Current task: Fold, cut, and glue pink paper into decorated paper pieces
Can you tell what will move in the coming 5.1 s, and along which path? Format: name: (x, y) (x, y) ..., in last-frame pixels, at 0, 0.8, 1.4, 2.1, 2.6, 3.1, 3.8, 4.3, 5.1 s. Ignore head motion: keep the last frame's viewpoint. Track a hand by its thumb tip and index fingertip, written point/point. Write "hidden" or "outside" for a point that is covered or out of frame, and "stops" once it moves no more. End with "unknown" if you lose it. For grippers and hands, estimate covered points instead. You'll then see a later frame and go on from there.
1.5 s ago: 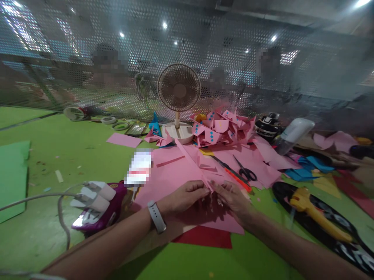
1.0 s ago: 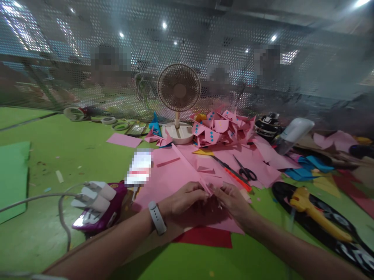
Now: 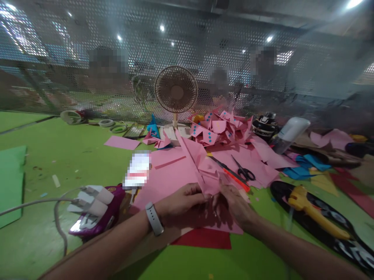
folded pink paper piece: (198, 171) (203, 167) (202, 174) (199, 191) (198, 180) (198, 180) (202, 182) (201, 183) (199, 185)
left hand: (212, 195)/(213, 207) (187, 161)/(191, 166) unknown
right hand: (219, 182)/(217, 204) (219, 173)/(216, 182) (214, 185)/(210, 174) (209, 209)/(197, 201) (209, 193)/(207, 199) (210, 185)/(215, 197) (213, 182)/(220, 196) (213, 184)/(219, 196) (210, 189)/(213, 201)

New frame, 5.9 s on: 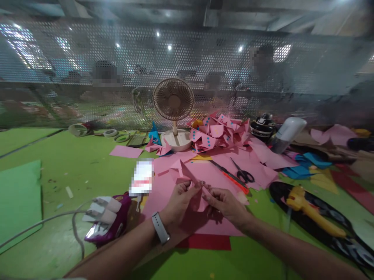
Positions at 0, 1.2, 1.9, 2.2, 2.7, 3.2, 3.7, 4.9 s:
folded pink paper piece: (198, 191) (196, 188) (196, 191) (198, 187) (198, 185) (200, 170) (215, 186) (204, 192)
left hand: (203, 183)/(204, 193) (199, 179)/(201, 183) (201, 181)/(203, 185) (195, 175)/(202, 184) (196, 177)/(198, 182) (191, 174)/(194, 176) (198, 176)/(205, 183) (194, 185)/(190, 173)
right hand: (204, 196)/(208, 205) (200, 203)/(203, 210) (204, 194)/(206, 208) (207, 191)/(208, 205) (209, 187)/(211, 203) (216, 185)/(213, 186) (232, 173)/(224, 166) (226, 181)/(222, 178)

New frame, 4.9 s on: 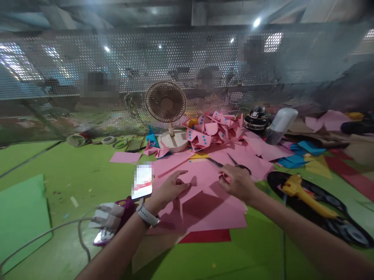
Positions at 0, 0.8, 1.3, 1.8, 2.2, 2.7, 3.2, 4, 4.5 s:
yellow hot glue gun: (305, 196) (305, 196) (305, 196) (305, 196) (305, 196) (305, 196) (305, 196) (305, 196) (297, 189)
pink rectangular paper sheet: (169, 163) (169, 163) (169, 163) (167, 159) (169, 156) (208, 140) (222, 140) (232, 133) (232, 133)
yellow paper strip: (199, 156) (199, 156) (199, 156) (207, 152) (214, 147) (221, 143) (239, 156) (244, 168) (244, 168)
left hand: (192, 184)/(188, 173) (188, 174)/(186, 174) unknown
right hand: (223, 177)/(219, 175) (242, 148)/(242, 154) (201, 167)/(194, 166) (192, 161)/(186, 157) (193, 151)/(190, 152) (227, 129)/(221, 123) (235, 145)/(235, 140) (291, 166)/(290, 169) (304, 201)/(301, 190)

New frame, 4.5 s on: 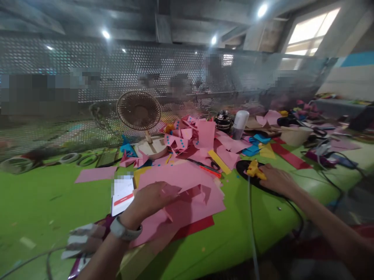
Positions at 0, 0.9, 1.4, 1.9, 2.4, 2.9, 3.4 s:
folded pink paper piece: (186, 196) (185, 201) (177, 199) (177, 206) (184, 219) (191, 186) (196, 188)
yellow hot glue gun: (256, 171) (244, 155) (197, 163) (195, 183) (196, 176) (208, 156) (211, 156)
left hand: (177, 193)/(173, 188) (163, 196)/(168, 188) (161, 185)/(165, 179) (161, 187)/(165, 181) (176, 195)/(178, 195) (184, 209)/(184, 205) (186, 209)/(189, 207)
right hand: (262, 179)/(259, 172) (245, 163)/(244, 168) (193, 175)/(191, 173) (190, 198)/(187, 195) (186, 195)/(189, 188) (196, 168)/(201, 163) (200, 163)/(205, 160)

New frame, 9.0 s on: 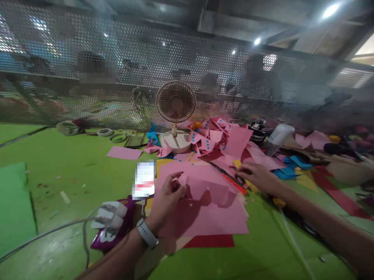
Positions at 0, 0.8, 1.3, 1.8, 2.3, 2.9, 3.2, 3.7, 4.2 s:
folded pink paper piece: (206, 189) (201, 188) (201, 188) (201, 188) (201, 189) (195, 189) (190, 190) stops
tiny yellow paper cutout: hidden hidden hidden hidden (193, 156) (192, 167) (187, 180) stops
right hand: (238, 172)/(238, 176) (193, 162)/(192, 162) (192, 159)/(192, 158) (191, 157)/(192, 157) (191, 154)/(191, 153) (194, 169)/(195, 169) (191, 180)/(191, 181) stops

